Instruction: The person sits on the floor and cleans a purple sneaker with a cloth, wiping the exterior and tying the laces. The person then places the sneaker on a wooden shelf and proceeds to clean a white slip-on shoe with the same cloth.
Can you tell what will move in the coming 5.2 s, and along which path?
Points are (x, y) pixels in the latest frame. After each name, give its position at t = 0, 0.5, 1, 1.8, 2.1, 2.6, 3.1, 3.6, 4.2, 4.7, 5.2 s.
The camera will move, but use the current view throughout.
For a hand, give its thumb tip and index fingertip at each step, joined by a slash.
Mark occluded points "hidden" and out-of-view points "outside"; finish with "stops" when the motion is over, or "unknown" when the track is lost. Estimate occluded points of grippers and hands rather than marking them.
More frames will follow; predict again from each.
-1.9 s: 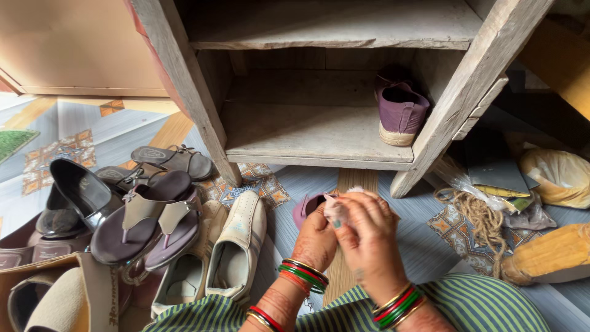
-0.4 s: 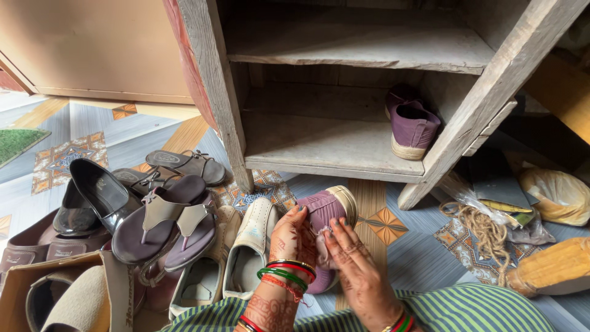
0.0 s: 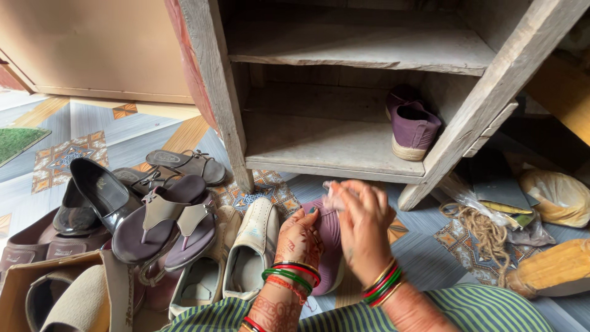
purple lace-up sneaker: (328, 242) (318, 236) (309, 220) (310, 231) (347, 225) (318, 248) (319, 247) (333, 258) (328, 254) (321, 261) (329, 250)
pink cleaning cloth: (331, 197) (339, 228) (318, 229) (325, 267) (398, 229) (374, 237) (365, 238) (366, 227) (346, 267) (338, 244) (349, 265)
left hand: (316, 209)/(312, 211) (294, 200)/(292, 203) (293, 200)/(290, 201) (284, 191)/(287, 198) (357, 236)/(348, 227) (342, 280)/(323, 277) (325, 260)/(322, 265) (323, 249)/(320, 253) (310, 243)/(309, 250) (311, 245)/(314, 248) (308, 239)/(311, 241)
right hand: (346, 212)/(334, 184) (347, 234)/(343, 216) (330, 248)/(319, 223) (335, 270)/(326, 254) (398, 226)/(400, 214) (379, 235)/(383, 218) (365, 235)/(367, 222) (373, 236)/(371, 222) (354, 261)/(349, 258) (348, 269)/(337, 240) (349, 266)/(349, 259)

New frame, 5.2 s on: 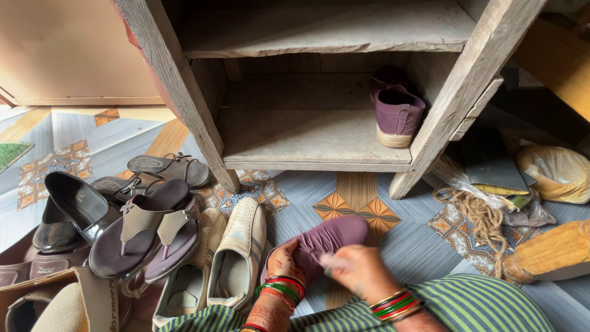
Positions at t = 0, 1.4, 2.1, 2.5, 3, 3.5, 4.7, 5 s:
purple lace-up sneaker: (316, 247) (313, 226) (312, 238) (313, 234) (318, 244) (347, 224) (322, 239) (325, 236)
pink cleaning cloth: (333, 264) (326, 234) (325, 247) (334, 228) (331, 224) (316, 237) (372, 210) (354, 221)
left hand: (294, 238)/(297, 240) (301, 233)/(299, 237) (296, 229)/(290, 242) (297, 227)/(297, 233) (294, 216)/(325, 229) (288, 213)/(330, 219) (311, 222)/(319, 226) (331, 244)/(334, 238)
right hand: (333, 266)/(333, 257) (340, 251)/(326, 228) (333, 262)/(323, 242) (344, 246)/(335, 220) (348, 234)/(337, 216) (338, 250)/(318, 236) (389, 222)/(376, 202) (363, 228)/(344, 210)

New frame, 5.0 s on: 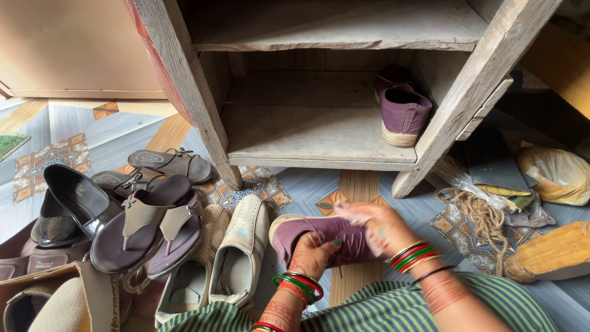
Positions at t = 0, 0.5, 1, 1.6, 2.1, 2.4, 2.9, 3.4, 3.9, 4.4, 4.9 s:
purple lace-up sneaker: (330, 235) (307, 236) (304, 235) (322, 230) (325, 233) (319, 240) (329, 228) (317, 235) (348, 230) (338, 253) (338, 228)
pink cleaning cloth: (360, 219) (321, 225) (318, 220) (372, 232) (345, 197) (320, 218) (381, 226) (386, 223) (320, 233) (354, 205) (328, 238)
left hand: (336, 243)/(339, 236) (335, 249)/(331, 246) (333, 251)/(334, 253) (326, 246)/(324, 243) (314, 225)/(317, 223) (303, 220)/(320, 218) (298, 220)/(311, 223) (318, 268)/(311, 257) (319, 247)/(318, 248) (320, 235)/(318, 237) (314, 240)/(314, 239)
right hand: (368, 227)/(349, 209) (340, 234)/(314, 218) (330, 231)/(301, 212) (372, 223)/(362, 210) (352, 214)/(352, 190) (331, 243)/(319, 220) (385, 211)/(383, 197) (399, 208)/(394, 201) (332, 252)/(330, 229) (364, 207)/(367, 181) (341, 268)/(327, 241)

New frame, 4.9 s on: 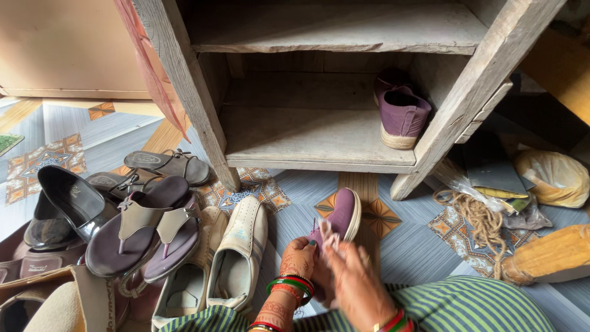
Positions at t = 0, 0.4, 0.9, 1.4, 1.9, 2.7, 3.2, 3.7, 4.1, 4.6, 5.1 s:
purple lace-up sneaker: (337, 231) (332, 251) (330, 267) (331, 230) (322, 253) (321, 229) (350, 261) (317, 217) (316, 253) (294, 219) (290, 222)
pink cleaning cloth: (327, 242) (346, 212) (337, 234) (322, 248) (322, 229) (382, 253) (371, 227) (305, 234) (293, 193) (305, 250) (303, 277)
left hand: (313, 242)/(313, 242) (316, 239)/(314, 239) (315, 240)/(312, 236) (307, 240)/(302, 239) (304, 237)/(302, 236) (345, 280)/(332, 268) (342, 226)/(347, 221) (290, 218)/(295, 214) (287, 211)/(287, 214) (269, 209)/(265, 217) (259, 211)/(258, 217)
right hand: (341, 272)/(326, 244) (348, 216)/(347, 199) (350, 229)/(352, 212) (333, 285)/(320, 266) (331, 248)/(316, 224) (386, 244)/(380, 230) (383, 221)/(383, 194) (320, 271)/(303, 248) (309, 201)/(301, 180) (326, 257)/(313, 226) (322, 278)/(306, 253)

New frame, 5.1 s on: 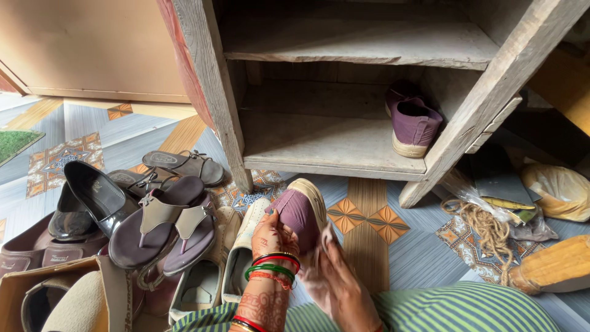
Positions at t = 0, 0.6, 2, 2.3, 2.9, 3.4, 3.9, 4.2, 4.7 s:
purple lace-up sneaker: (303, 221) (300, 204) (303, 218) (318, 224) (328, 243) (327, 243) (333, 256) (331, 256) (327, 245)
pink cleaning cloth: (317, 272) (303, 217) (315, 192) (338, 267) (392, 238) (385, 241) (379, 236) (355, 243) (341, 278)
left hand: (274, 210)/(273, 215) (287, 211)/(291, 201) (289, 209)/(284, 216) (292, 198)/(291, 198) (331, 312)/(328, 304) (329, 253)/(324, 260) (320, 248)/(312, 254) (322, 245)/(324, 257) (308, 234)/(324, 238)
right hand: (334, 275)/(320, 250) (325, 236)/(313, 207) (330, 228)/(324, 194) (349, 272)/(341, 251) (416, 233)/(403, 228) (409, 232)/(397, 231) (394, 225)/(387, 218) (365, 241)/(359, 222) (347, 260)/(335, 256)

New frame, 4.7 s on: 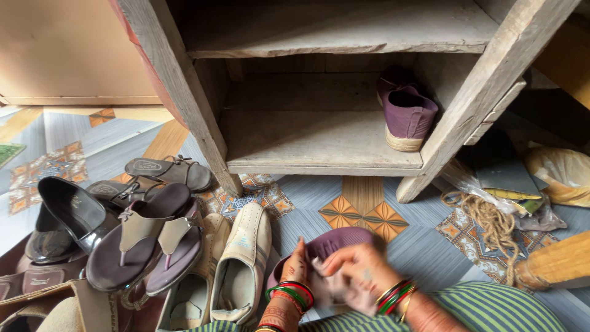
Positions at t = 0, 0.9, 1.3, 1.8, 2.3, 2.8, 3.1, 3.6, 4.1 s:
purple lace-up sneaker: (323, 249) (303, 259) (315, 256) (312, 255) (352, 242) (321, 251) (322, 244) (329, 217) (321, 234)
pink cleaning cloth: (337, 286) (325, 254) (344, 244) (339, 246) (283, 264) (360, 234) (389, 239) (309, 244) (336, 218)
left hand: (302, 239)/(320, 241) (339, 261)/(336, 260) (339, 263)/(336, 261) (337, 261)/(337, 255) (337, 264)/(336, 260) (336, 258)/(337, 252) (335, 251)/(338, 258) (291, 223)/(312, 222) (296, 223)/(322, 217)
right hand: (343, 266)/(330, 262) (328, 241)/(316, 241) (349, 239)/(330, 234) (348, 234)/(329, 225) (294, 260)/(277, 253) (365, 229)/(352, 210) (392, 226)/(393, 209) (328, 256)/(311, 239) (348, 229)/(344, 216)

